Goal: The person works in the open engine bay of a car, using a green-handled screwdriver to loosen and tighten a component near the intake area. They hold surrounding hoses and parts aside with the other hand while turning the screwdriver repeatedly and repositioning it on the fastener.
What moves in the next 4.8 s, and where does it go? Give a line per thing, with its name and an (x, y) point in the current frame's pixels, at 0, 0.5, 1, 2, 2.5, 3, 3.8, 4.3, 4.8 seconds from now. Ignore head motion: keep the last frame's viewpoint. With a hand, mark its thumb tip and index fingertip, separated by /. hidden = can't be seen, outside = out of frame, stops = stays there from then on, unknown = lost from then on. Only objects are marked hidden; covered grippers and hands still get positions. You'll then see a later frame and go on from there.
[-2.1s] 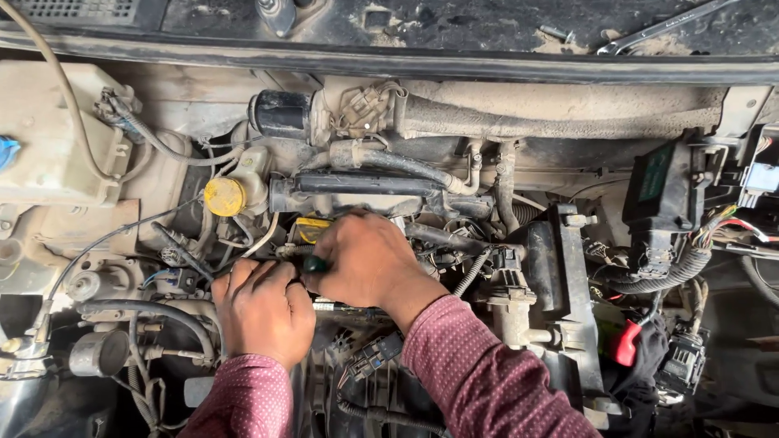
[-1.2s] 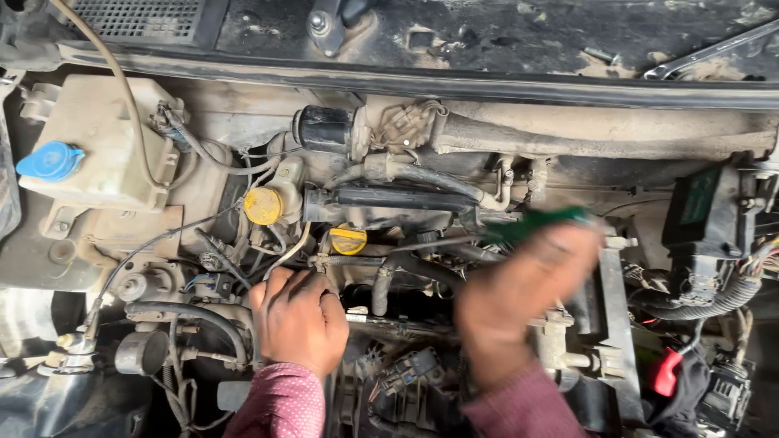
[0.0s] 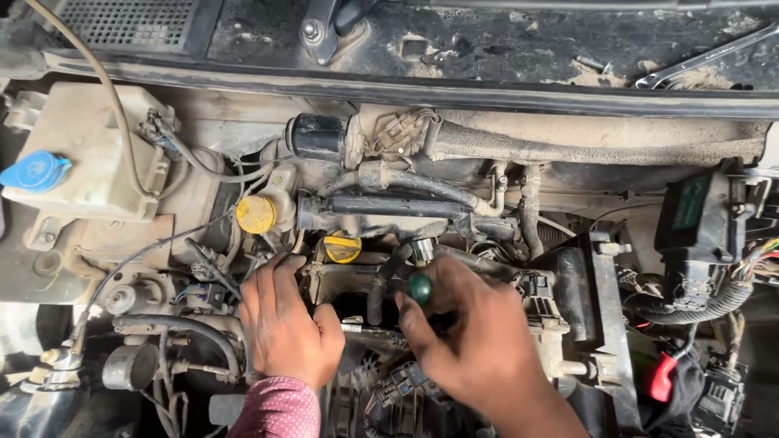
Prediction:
green-handled screwdriver: (419, 288) (439, 283) (452, 309) (456, 290) (458, 280) (545, 279) (490, 289) (495, 297) (540, 260)
left hand: (320, 305)/(301, 260) (319, 303)/(307, 266) (318, 301)/(309, 268) (319, 303)/(313, 275) (315, 302)/(315, 276) (314, 304)/(313, 279) (319, 307)/(316, 282) (320, 308)/(316, 283) (320, 310)/(319, 298)
right hand: (411, 309)/(418, 299) (428, 307)/(446, 293) (448, 318)/(457, 297) (407, 313)/(425, 297) (434, 286)/(456, 308) (578, 263)/(585, 282) (474, 308)/(476, 284) (491, 318)/(491, 295) (570, 232)/(574, 234)

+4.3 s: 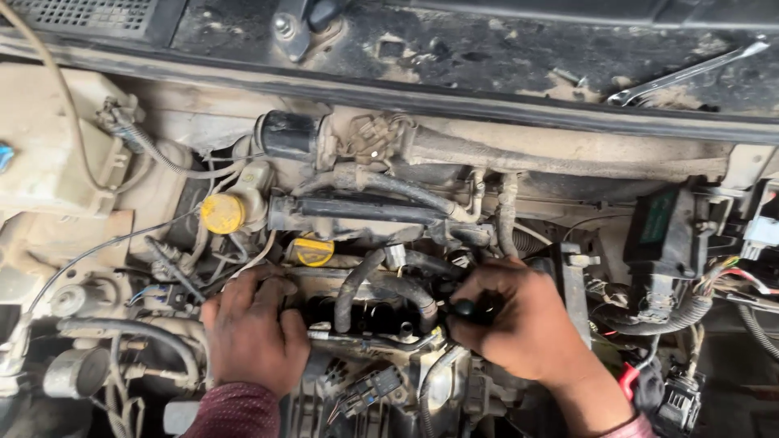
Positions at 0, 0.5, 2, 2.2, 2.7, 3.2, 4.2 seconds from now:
green-handled screwdriver: (464, 308) (508, 273) (503, 291) (513, 285) (451, 295) (464, 288) (468, 287)
left hand: (288, 314)/(286, 288) (288, 316)/(288, 303) (288, 318)/(290, 305) (291, 319)/(292, 305) (288, 316)/(290, 306) (290, 314)/(294, 304) (280, 306)/(287, 300)
right hand: (459, 328)/(460, 306) (538, 247)/(542, 248) (526, 273)/(549, 274) (534, 264)/(558, 270) (438, 306)/(455, 286) (455, 303)/(456, 273) (463, 291)/(474, 269)

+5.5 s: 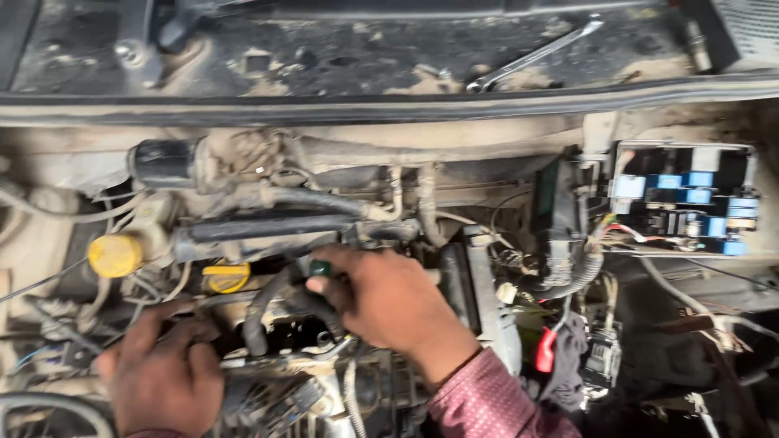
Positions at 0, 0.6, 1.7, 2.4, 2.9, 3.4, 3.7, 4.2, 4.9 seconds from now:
green-handled screwdriver: (319, 268) (322, 271) (357, 246) (294, 268) (227, 303) (227, 304) (244, 278) (408, 261) (385, 262)
right hand: (321, 283)/(318, 255) (310, 291)/(322, 259) (379, 235)/(382, 221) (329, 257)/(336, 226) (234, 324)/(234, 298) (228, 322)/(251, 301) (241, 262)/(271, 260) (469, 227)/(469, 228) (388, 236)/(408, 248)

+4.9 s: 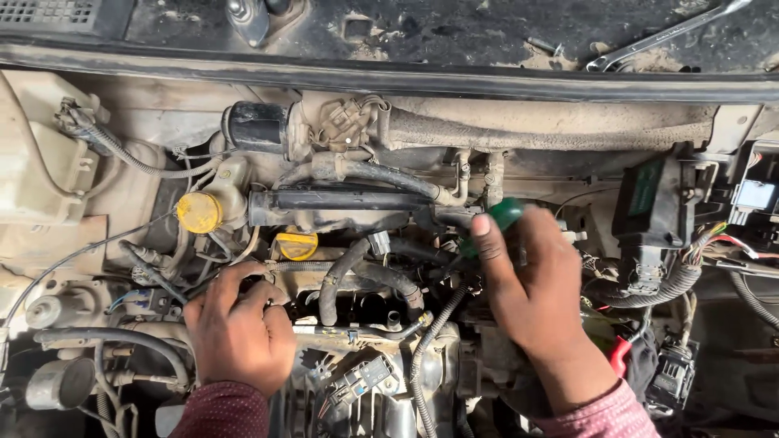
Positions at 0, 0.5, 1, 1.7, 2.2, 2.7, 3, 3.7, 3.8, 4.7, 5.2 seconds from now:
green-handled screwdriver: (471, 245) (456, 243) (446, 273) (441, 268) (443, 237) (505, 244) (406, 238) (361, 278) (361, 279) hidden hidden
right hand: (482, 217)/(495, 232) (450, 253)/(459, 259) (439, 298)/(431, 275) (425, 293)/(424, 272) (423, 270)/(425, 262) (528, 231)/(539, 214) (386, 263)/(399, 230) (354, 306)/(360, 272) (359, 304)/(361, 271) (385, 296)/(391, 292) (380, 322)/(369, 289)

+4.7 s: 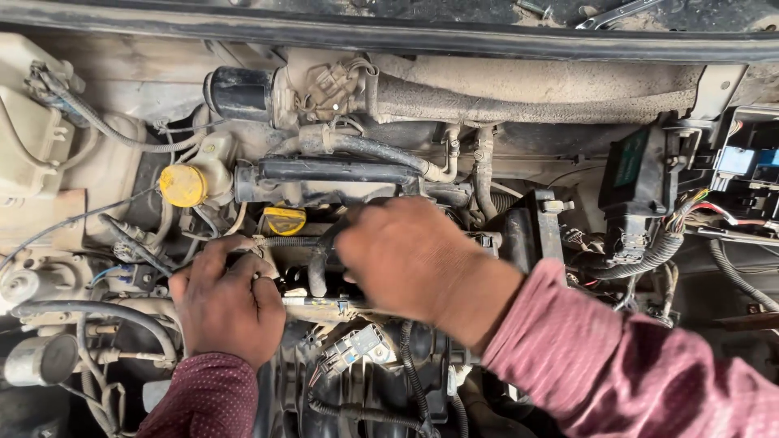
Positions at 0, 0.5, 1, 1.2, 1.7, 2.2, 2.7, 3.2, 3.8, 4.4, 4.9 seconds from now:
right hand: (372, 267)/(378, 264) (366, 293)/(356, 262) (356, 289)/(360, 278) (357, 297)/(356, 277) (355, 291)/(374, 290) (350, 286)/(365, 278) (339, 288)/(352, 272) (336, 281)/(367, 281) (338, 283)/(367, 270) (348, 288)/(366, 266) (343, 277)/(367, 270)

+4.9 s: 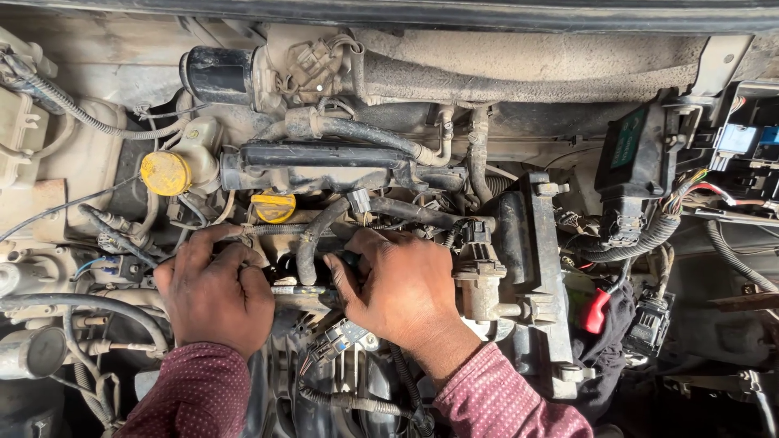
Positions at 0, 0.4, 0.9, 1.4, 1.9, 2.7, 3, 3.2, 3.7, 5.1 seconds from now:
right hand: (330, 264)/(356, 257) (329, 261)/(355, 256) (326, 274)/(346, 255) (325, 276)/(353, 267) (337, 291)/(346, 263) (338, 292)/(344, 259) (327, 278)/(356, 271) stops

